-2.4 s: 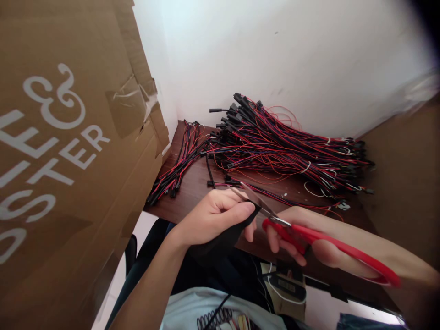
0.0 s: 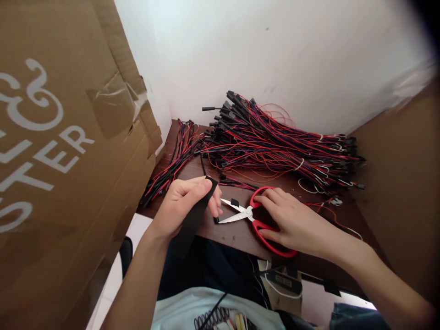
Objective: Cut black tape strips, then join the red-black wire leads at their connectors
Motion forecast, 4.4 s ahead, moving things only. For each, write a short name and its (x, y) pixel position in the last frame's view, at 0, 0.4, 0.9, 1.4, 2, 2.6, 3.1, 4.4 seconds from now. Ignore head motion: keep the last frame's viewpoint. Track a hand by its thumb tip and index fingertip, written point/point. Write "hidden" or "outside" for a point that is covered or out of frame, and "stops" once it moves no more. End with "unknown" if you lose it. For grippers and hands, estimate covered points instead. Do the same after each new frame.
red-handled scissors: (260, 217) (244, 220) stops
black tape roll: (192, 222) (192, 222) (194, 221) (195, 223) (198, 217) (198, 218) (203, 218) (204, 220)
small black tape piece: (234, 202) (234, 202) (236, 202) (238, 195) (245, 185) (222, 193) (224, 197) (225, 194)
left hand: (213, 181)/(220, 218) (212, 180)/(220, 216) (223, 192)/(223, 216) (224, 193)/(224, 217) (225, 189)/(225, 197) (227, 198)/(222, 201) (229, 198)/(220, 205) (233, 200)/(221, 205)
right hand: (260, 228)/(254, 207) (248, 200)/(242, 200) (235, 197)/(235, 202) (234, 191)/(237, 200) (246, 186)/(250, 183) (225, 197)/(230, 191) stops

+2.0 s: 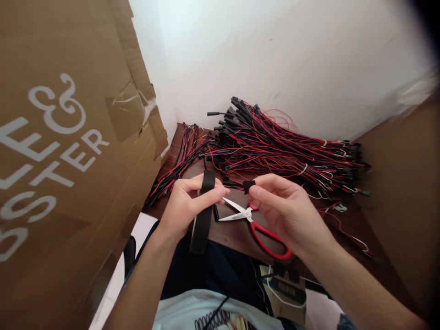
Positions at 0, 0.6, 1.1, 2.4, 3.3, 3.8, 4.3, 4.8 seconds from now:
black tape roll: (202, 216) (202, 218) (207, 217) (207, 219) (206, 217) (208, 221) (210, 221) (212, 221)
small black tape piece: (248, 186) (226, 193) (228, 197) (229, 194) (227, 197) (227, 203) (233, 200) (233, 197)
left hand: (229, 190)/(229, 198) (230, 199)/(225, 202) (232, 199)/(224, 206) (236, 201)/(225, 206) (231, 196)/(226, 206) (233, 200)/(225, 207) (234, 193)/(233, 204) (238, 200)/(235, 198)
right hand: (249, 188)/(253, 186) (229, 198)/(233, 192) (230, 198)/(236, 195) (230, 197)/(235, 194) (230, 197)/(233, 196) (230, 200)/(234, 204) (239, 199)/(241, 198) (238, 196)/(241, 194)

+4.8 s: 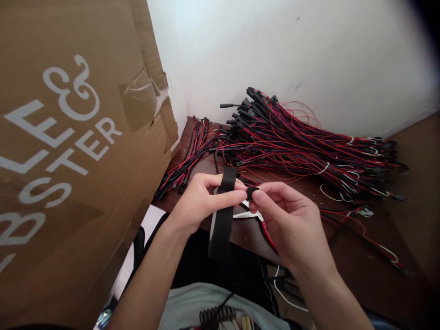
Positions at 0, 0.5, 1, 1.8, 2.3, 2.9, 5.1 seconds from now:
small black tape piece: (252, 192) (249, 193) (255, 194) (254, 193) (256, 193) (251, 194) (389, 311)
left hand: (252, 196)/(248, 194) (250, 197)/(242, 198) (251, 193)/(250, 194) (261, 201)/(252, 201) (258, 195)/(251, 199) (253, 193)/(247, 196) (253, 191)/(252, 194)
right hand: (253, 192)/(256, 190) (250, 193)/(253, 195) (256, 194)/(259, 191) (254, 191)/(258, 193) (257, 191)/(258, 192) (252, 191)/(253, 194) (371, 292)/(374, 307)

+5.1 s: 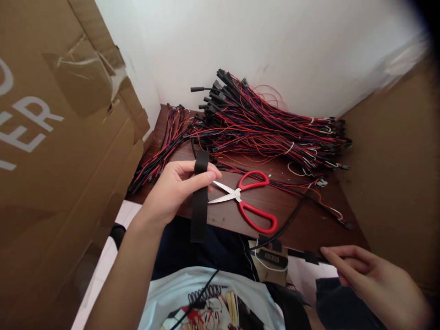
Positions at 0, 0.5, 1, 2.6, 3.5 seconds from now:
red-handled scissors: (247, 198) (247, 198) (247, 198) hidden (235, 171)
black tape roll: (200, 199) (198, 205) (187, 203) (180, 187) (178, 188)
left hand: (221, 175)/(221, 178) (219, 183)/(220, 187) (212, 180)/(209, 187) (206, 156)/(213, 173) (208, 155)/(215, 172)

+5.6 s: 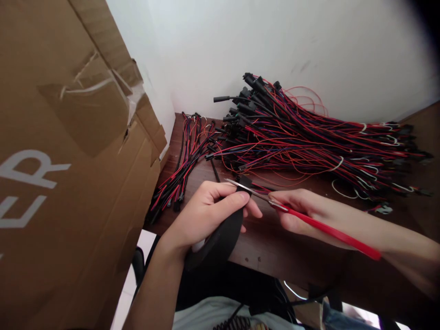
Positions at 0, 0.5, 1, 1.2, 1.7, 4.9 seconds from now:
right hand: (273, 222)/(285, 225) (284, 227)/(283, 236) (284, 236)/(301, 240) (280, 237)/(304, 240) (295, 231)/(313, 232) (290, 247)/(280, 231)

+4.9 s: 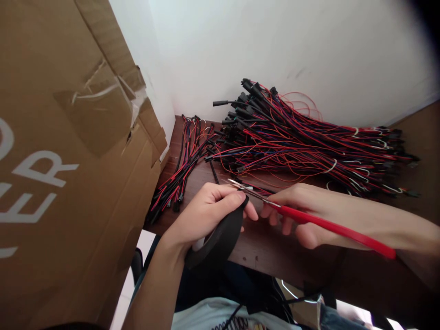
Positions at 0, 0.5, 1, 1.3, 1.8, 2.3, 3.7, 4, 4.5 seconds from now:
red-handled scissors: (299, 215) (312, 199) (328, 179) (316, 178) (291, 177) (306, 160) (336, 212) (320, 211) (323, 199)
black tape roll: (216, 237) (215, 236) (204, 233) (207, 238) (210, 246) (215, 248) (222, 264) (222, 266) (220, 256)
small black tape piece: hidden hidden (236, 186) (240, 194) (248, 199) (257, 183) (259, 217) (257, 219) (253, 214)
left hand: (253, 194)/(256, 220) (250, 191)/(253, 217) (237, 194)/(243, 227) (242, 209)/(248, 239) (251, 212)/(252, 248) (257, 215)/(245, 252) (264, 219)/(249, 229) (268, 225)/(246, 231) (257, 217)/(237, 225)

